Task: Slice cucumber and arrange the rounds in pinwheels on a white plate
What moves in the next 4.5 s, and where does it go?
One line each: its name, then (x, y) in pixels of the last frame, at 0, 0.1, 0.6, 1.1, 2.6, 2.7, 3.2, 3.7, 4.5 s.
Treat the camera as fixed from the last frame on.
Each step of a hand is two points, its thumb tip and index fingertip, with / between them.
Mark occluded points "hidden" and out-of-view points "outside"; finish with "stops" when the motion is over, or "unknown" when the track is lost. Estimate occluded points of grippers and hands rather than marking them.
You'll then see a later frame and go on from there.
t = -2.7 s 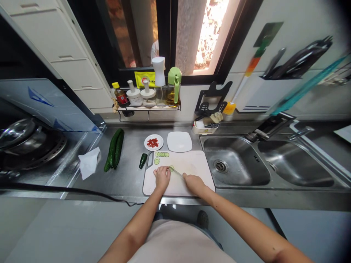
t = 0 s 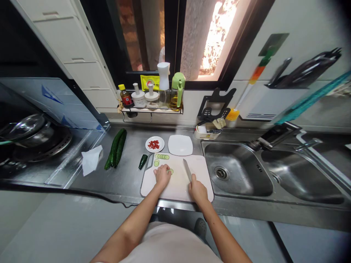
kitchen knife: (189, 173) (188, 173) (188, 172) (188, 173) (187, 172) (187, 172) (187, 172) (187, 172) (183, 184)
cucumber slice: (171, 171) (171, 171) (158, 166) (156, 165) hidden hidden (156, 165) stops
cucumber slice: (167, 157) (167, 157) (167, 157) (167, 157) (167, 157) (167, 157) (171, 170) stops
left hand: (169, 170)/(169, 170) (168, 170)/(169, 170) (158, 165)/(157, 165) (154, 165)/(154, 164) (166, 158)/(166, 156) (165, 158)/(166, 156) (169, 169)/(169, 168) stops
right hand: (192, 183)/(192, 179) (192, 183)/(192, 179) (192, 183)/(191, 178) (192, 184)/(191, 178) (192, 184)/(191, 179) (192, 184)/(191, 179) (191, 184)/(190, 178) (192, 184)/(191, 178) (193, 195)/(190, 191)

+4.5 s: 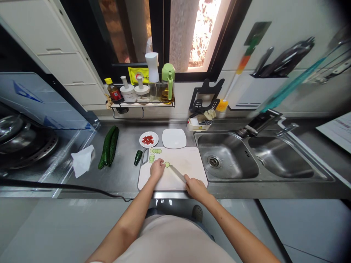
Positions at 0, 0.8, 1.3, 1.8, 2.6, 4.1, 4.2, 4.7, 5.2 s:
kitchen knife: (179, 175) (178, 175) (177, 174) (175, 172) (176, 173) (175, 170) (176, 170) (174, 169) (178, 172)
right hand: (189, 184)/(186, 180) (187, 184)/(184, 179) (186, 183)/(182, 178) (184, 179)/(179, 176) (185, 182)/(181, 178) (184, 175)/(180, 173) (186, 176)/(182, 174) (183, 175)/(178, 172) (189, 181)/(184, 176)

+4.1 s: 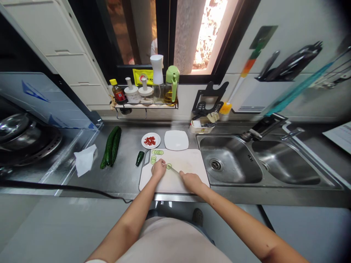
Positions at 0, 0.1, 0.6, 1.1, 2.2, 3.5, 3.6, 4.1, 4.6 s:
kitchen knife: (177, 172) (177, 172) (176, 171) (180, 174) (186, 167) stops
cucumber slice: (169, 166) (169, 166) (169, 166) (169, 166) (162, 167) hidden hidden hidden (153, 163)
cucumber slice: (161, 153) (161, 153) (161, 153) (161, 153) (161, 153) (161, 153) (161, 153) (163, 154) (171, 168)
left hand: (165, 165)/(165, 163) (165, 165)/(165, 163) (165, 165)/(165, 163) (165, 164)/(165, 163) (161, 166)/(160, 166) (161, 154)/(160, 151) (161, 154)/(161, 151) (163, 154)/(163, 154) (169, 167)/(171, 167)
right hand: (186, 177)/(182, 175) (188, 179)/(183, 176) (184, 177)/(180, 174) (190, 184)/(185, 179) (190, 176)/(189, 171) stops

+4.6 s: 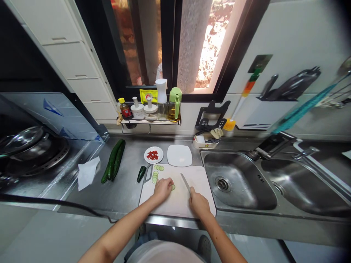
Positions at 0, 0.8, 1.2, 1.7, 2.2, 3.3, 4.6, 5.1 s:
kitchen knife: (187, 186) (184, 187) (186, 188) (182, 195) (181, 195) (178, 191) stops
left hand: (171, 186)/(173, 185) (170, 183)/(172, 181) (168, 182)/(169, 179) stops
right hand: (193, 198)/(190, 190) (194, 200)/(189, 193) (194, 199)/(191, 192) (190, 205)/(188, 200) (190, 206)/(186, 200) (187, 202)/(182, 195) stops

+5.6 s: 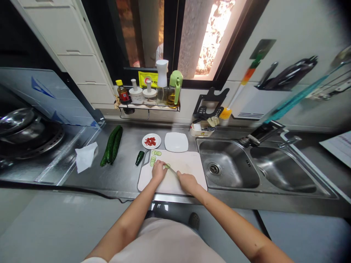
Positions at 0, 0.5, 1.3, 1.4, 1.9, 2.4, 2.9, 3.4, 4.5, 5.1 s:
kitchen knife: (174, 172) (175, 172) (181, 175) (182, 173) (184, 173) (183, 172) (183, 172) (183, 172) (181, 173) (180, 178)
cucumber slice: (168, 166) (168, 166) (168, 166) (168, 166) (166, 169) (152, 166) hidden hidden (151, 167) (151, 167)
cucumber slice: (159, 153) (159, 153) (159, 153) (159, 153) (159, 153) (159, 153) (159, 153) (160, 153) (169, 168) (169, 168)
left hand: (166, 168)/(166, 165) (166, 167)/(166, 164) (166, 168)/(168, 163) (166, 168)/(168, 164) (166, 169)/(165, 169) (151, 165)/(150, 164) (157, 158)/(156, 154) (159, 153)/(159, 152) (166, 166)/(165, 164) (165, 166)/(165, 163)
right hand: (183, 178)/(179, 175) (184, 178)/(181, 174) (188, 184)/(185, 178) (188, 183)/(186, 178) (188, 182)/(187, 178) (188, 182)/(187, 177) (188, 182)/(187, 177) (188, 182)/(186, 177) (188, 182)/(186, 178) (187, 186)/(185, 183)

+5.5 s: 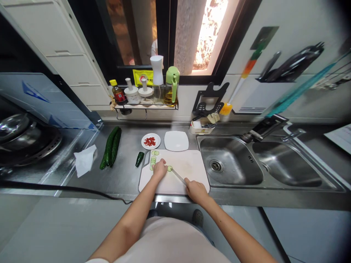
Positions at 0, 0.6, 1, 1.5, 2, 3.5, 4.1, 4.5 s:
kitchen knife: (180, 178) (179, 176) (178, 175) (178, 175) (179, 176) (178, 173) (180, 176) (185, 171)
right hand: (189, 186)/(186, 184) (189, 184)/(185, 181) (188, 181)/(183, 179) (188, 182)/(183, 179) (189, 184)/(185, 181) (187, 177)/(183, 176) (191, 183)/(186, 180) (190, 180)/(189, 178)

